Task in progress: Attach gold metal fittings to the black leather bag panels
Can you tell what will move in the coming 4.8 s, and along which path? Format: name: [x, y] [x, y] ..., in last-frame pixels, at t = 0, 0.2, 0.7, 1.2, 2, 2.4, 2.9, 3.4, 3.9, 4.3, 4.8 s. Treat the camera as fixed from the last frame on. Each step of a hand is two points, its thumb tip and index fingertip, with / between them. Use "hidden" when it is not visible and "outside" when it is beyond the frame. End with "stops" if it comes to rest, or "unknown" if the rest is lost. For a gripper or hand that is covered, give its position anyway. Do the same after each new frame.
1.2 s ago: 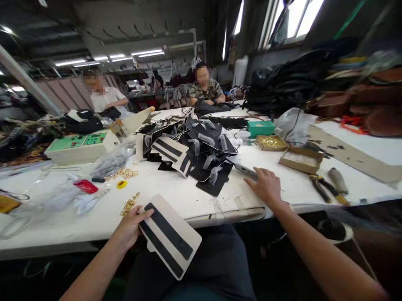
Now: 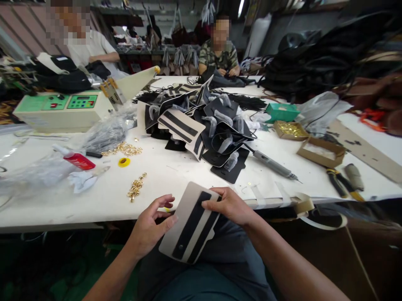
black leather bag panel with beige striped back: [190, 223] [191, 228] [190, 231] [190, 233] [148, 241] [146, 242] [149, 218] [176, 239] [188, 245] [187, 239] [186, 237]
gold metal ring fitting: hidden hidden hidden hidden hidden [142, 173] [148, 185] [180, 224] [189, 229] [188, 226] [187, 224]
left hand: [177, 214]/[172, 197] [197, 214]/[195, 199] [197, 197]/[194, 195] [192, 199]/[192, 196] [152, 216]/[156, 211] [150, 220]/[150, 218] [146, 224]/[148, 218] [163, 238]/[174, 235] [176, 236]/[190, 235] [175, 235]/[189, 233] [178, 238]/[190, 234]
right hand: [204, 205]/[204, 204] [199, 216]/[201, 215] [256, 187]/[254, 185] [234, 185]/[233, 183] [144, 170]/[144, 170] [143, 174]/[142, 173] [147, 186]/[151, 187] [184, 223]/[181, 226] [200, 223]/[201, 230] [195, 224]/[191, 230] [194, 223]/[193, 220]

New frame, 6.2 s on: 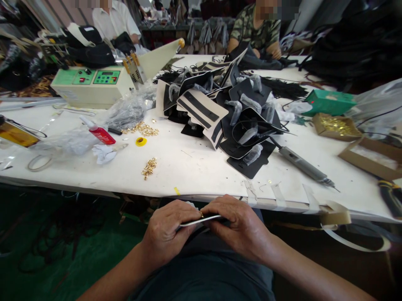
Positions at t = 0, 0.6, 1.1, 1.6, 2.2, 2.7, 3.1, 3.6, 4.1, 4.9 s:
black leather bag panel with beige striped back: [200, 221] [189, 213] [189, 213] [188, 211] [188, 212] [189, 211] [188, 212] [191, 213] stops
left hand: [195, 219]/[204, 219] [201, 186]/[202, 183] [200, 184]/[200, 181] [195, 183]/[195, 161] [199, 183]/[200, 178] stops
right hand: [208, 219]/[199, 219] [207, 184]/[209, 187] [208, 181]/[209, 184] [205, 180]/[205, 183] [203, 178]/[202, 173] [274, 185]/[273, 184] [272, 185]/[269, 185] [269, 181]/[271, 186] [269, 180]/[270, 181] [200, 179]/[199, 182]

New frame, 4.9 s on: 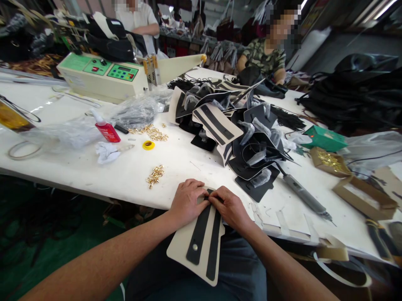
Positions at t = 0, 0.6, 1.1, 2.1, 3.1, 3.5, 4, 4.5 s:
grey electric screwdriver: [305, 196] [305, 196] [305, 196] [318, 189] [237, 173] [234, 176] [231, 175] [226, 175]
right hand: [212, 198]/[210, 201] [210, 196]/[211, 198] [211, 197]/[211, 199] [317, 192]/[316, 191] [214, 177]/[216, 182] [208, 181]/[212, 186] [209, 181]/[213, 186] [204, 181]/[211, 187]

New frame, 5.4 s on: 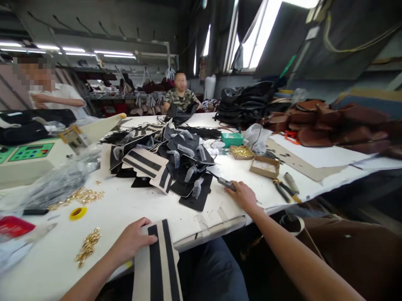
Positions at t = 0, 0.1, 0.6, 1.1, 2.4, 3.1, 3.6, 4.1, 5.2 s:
black leather bag panel with beige striped back: [156, 266] [160, 261] [177, 258] [205, 240] [174, 228] [170, 228] [168, 223] [163, 223] [183, 239]
grey electric screwdriver: [227, 184] [229, 183] [235, 189] stops
gold metal ring fitting: hidden hidden hidden hidden [156, 211] [156, 203] [156, 205] [150, 204] [186, 216]
left hand: [155, 236]/[154, 230] [158, 236]/[154, 232] [168, 223]/[162, 219] [170, 221]/[165, 212] [169, 221]/[172, 219] [166, 227]/[168, 213] [165, 223]/[170, 213] [162, 221]/[168, 215] [182, 238]/[186, 223]
right hand: [227, 188]/[230, 184] [229, 188]/[232, 181] [188, 255]/[185, 242] [217, 236]/[210, 236] [197, 256]/[194, 244] [191, 246]/[192, 248] [193, 239]/[198, 248] [190, 232]/[187, 249] [186, 221]/[184, 218]

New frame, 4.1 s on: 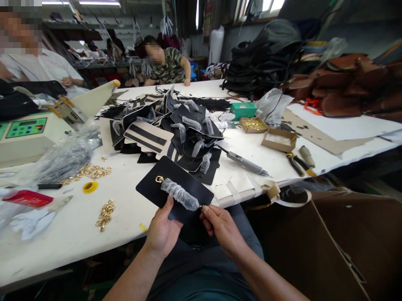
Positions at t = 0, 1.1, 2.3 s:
black leather bag panel with beige striped back: [175, 196] [198, 212] [201, 224]
gold metal ring fitting: [160, 179] [199, 190] [200, 194]
left hand: [174, 195]/[179, 189] [196, 210]/[199, 196] [190, 198]/[195, 188]
right hand: [204, 205]/[201, 219] [200, 194]/[198, 192] [203, 195]/[207, 186]

